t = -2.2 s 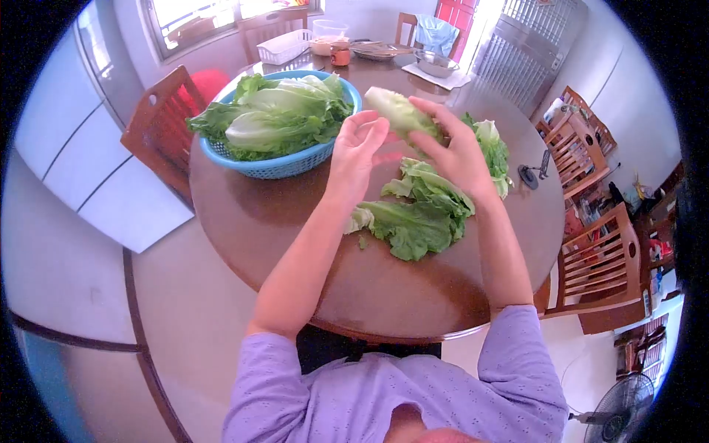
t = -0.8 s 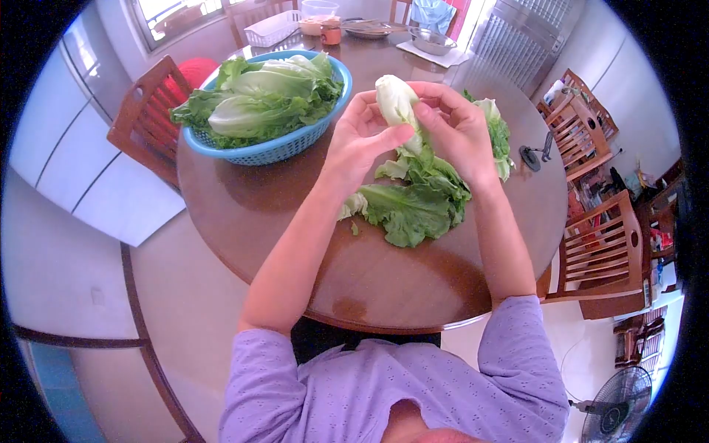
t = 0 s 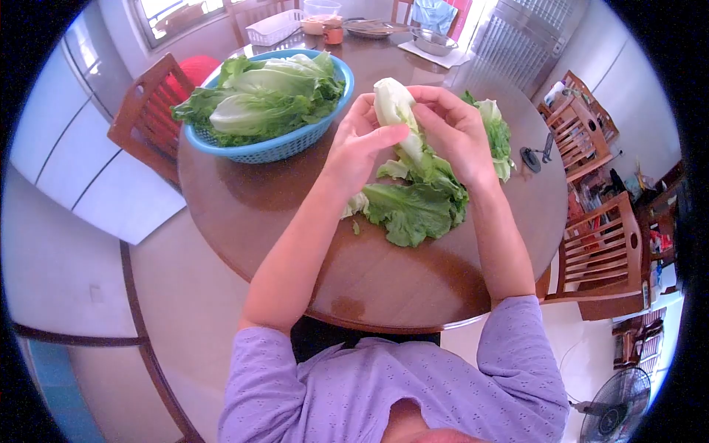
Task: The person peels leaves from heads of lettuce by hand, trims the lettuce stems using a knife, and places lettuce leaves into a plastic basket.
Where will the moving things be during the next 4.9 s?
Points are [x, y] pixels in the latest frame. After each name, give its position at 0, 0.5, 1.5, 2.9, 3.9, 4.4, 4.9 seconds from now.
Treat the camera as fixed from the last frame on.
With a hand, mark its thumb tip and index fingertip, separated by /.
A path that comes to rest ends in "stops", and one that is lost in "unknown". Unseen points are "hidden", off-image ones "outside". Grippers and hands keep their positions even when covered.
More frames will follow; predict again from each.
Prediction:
pale green lettuce heart: [399, 117] [413, 126] [414, 128] [413, 134] [421, 137] [415, 131] [416, 130]
left hand: [405, 127]/[394, 97] [425, 148]/[411, 106] [412, 135]/[410, 108] [401, 132]/[415, 105] [415, 141]/[418, 107] [414, 140]/[408, 100] [419, 149]/[411, 108]
right hand: [417, 108]/[406, 96] [427, 109]/[413, 93] [433, 98]/[420, 82] [427, 133]/[431, 86] [433, 136]/[429, 101] [431, 123]/[436, 87] [430, 130]/[429, 94]

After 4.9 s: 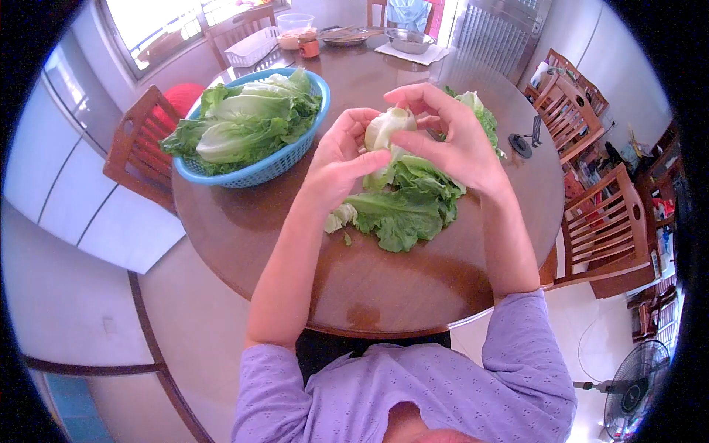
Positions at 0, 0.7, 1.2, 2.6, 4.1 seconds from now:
pale green lettuce heart: [387, 137] [380, 137] [361, 121] [334, 147] [377, 151]
small pale lettuce leaf: hidden [414, 129] [380, 144] [293, 39] hidden
left hand: [392, 156]/[380, 115] [384, 149]/[373, 113] [352, 122]/[354, 95] [303, 107]/[358, 118] [362, 131]/[381, 118]
right hand: [399, 135]/[394, 100] [416, 133]/[396, 106] [402, 156]/[383, 124] [297, 39]/[297, 20] [497, 172]/[497, 154]

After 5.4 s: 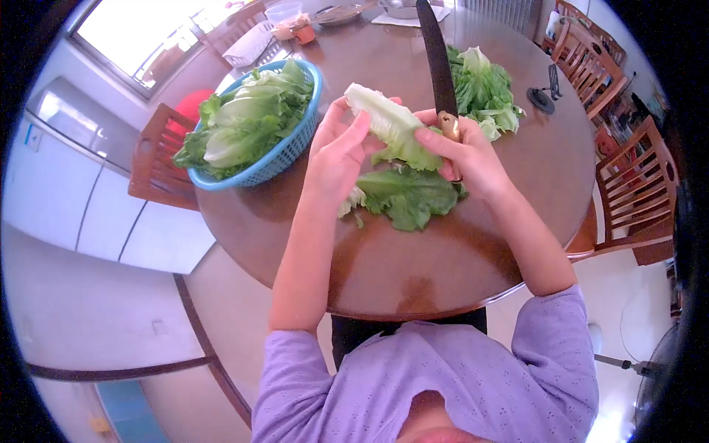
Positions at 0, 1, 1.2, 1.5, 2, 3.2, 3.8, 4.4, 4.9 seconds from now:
pale green lettuce heart: [391, 126] [402, 136] [392, 138] [379, 145] [370, 157] [369, 130] [356, 123] [369, 119] [377, 137]
dark-bladed knife with gold handle: [441, 80] [448, 86] [446, 88] [452, 84] [453, 83] outside [220, 27] [401, 103] [390, 135]
long pale lettuce leaf: hidden [417, 140] [420, 142] [426, 138] [430, 135] [304, 48] [209, 131] hidden hidden
white lettuce stem end: hidden hidden hidden hidden hidden hidden hidden [372, 97] [396, 119]
left hand: [361, 109]/[371, 94] [402, 145]/[389, 106] [395, 142]/[385, 102] [388, 136]/[381, 100] [370, 136]/[380, 110] [344, 107]/[367, 101] [345, 107]/[350, 93] [392, 132]/[364, 100] [394, 148]/[383, 113]
right hand: [418, 131]/[411, 126] [423, 137]/[419, 134] [425, 130]/[419, 126] [430, 126]/[423, 123] [436, 126]/[429, 126] [321, 29]/[332, 35] [204, 53]/[238, 53] [433, 145]/[424, 99] [423, 167]/[423, 106]

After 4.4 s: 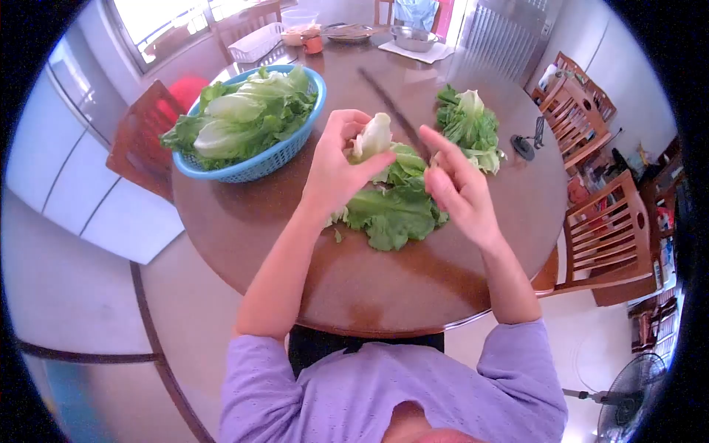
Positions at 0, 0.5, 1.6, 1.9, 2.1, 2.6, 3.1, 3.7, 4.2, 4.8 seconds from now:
pale green lettuce heart: [373, 140] [374, 159] [377, 158] [376, 154] [378, 154] [374, 158] [380, 157] [384, 155] [379, 155] [375, 150]
dark-bladed knife with gold handle: [408, 131] [391, 158] [396, 152] [397, 151] [398, 151] [396, 153] [409, 145] [471, 129] [464, 150] [468, 128]
white lettuce stem end: [381, 120] [397, 145] [403, 140] [401, 136] [402, 137] [402, 145] [413, 141] [457, 114] [458, 137] hidden
left hand: [392, 156]/[373, 120] [390, 171]/[388, 137] [392, 164]/[389, 138] [389, 157]/[387, 133] [390, 155]/[388, 134] [391, 165]/[391, 143] [397, 166]/[395, 147] [396, 161]/[396, 142] [389, 159]/[391, 127] [380, 138]/[379, 119]
right hand: [430, 174]/[428, 131] [416, 192]/[426, 137] [419, 186]/[428, 137] [419, 185]/[431, 132] [424, 183]/[430, 131] [421, 186]/[428, 130] [437, 174]/[415, 141] [491, 139]/[467, 117] [473, 152]/[463, 138] [452, 154]/[455, 129]

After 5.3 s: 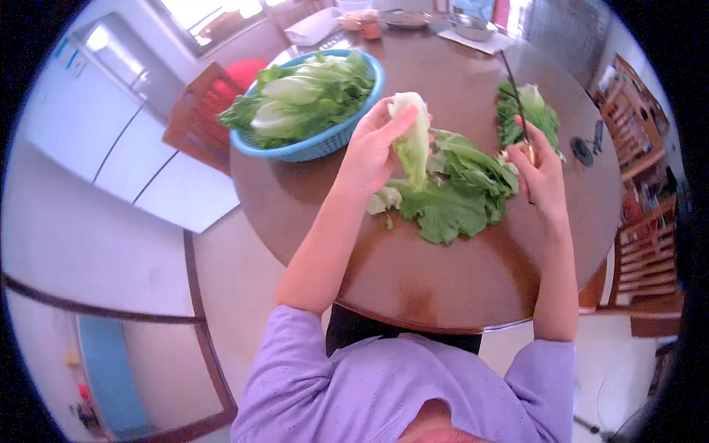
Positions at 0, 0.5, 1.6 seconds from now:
pale green lettuce heart: [411, 135] [213, 86] [258, 135]
left hand: [412, 111]/[415, 105] [230, 86]/[220, 68] [238, 140]/[231, 114]
right hand: [511, 148]/[516, 122] [515, 148]/[523, 119] [522, 144]/[535, 121]

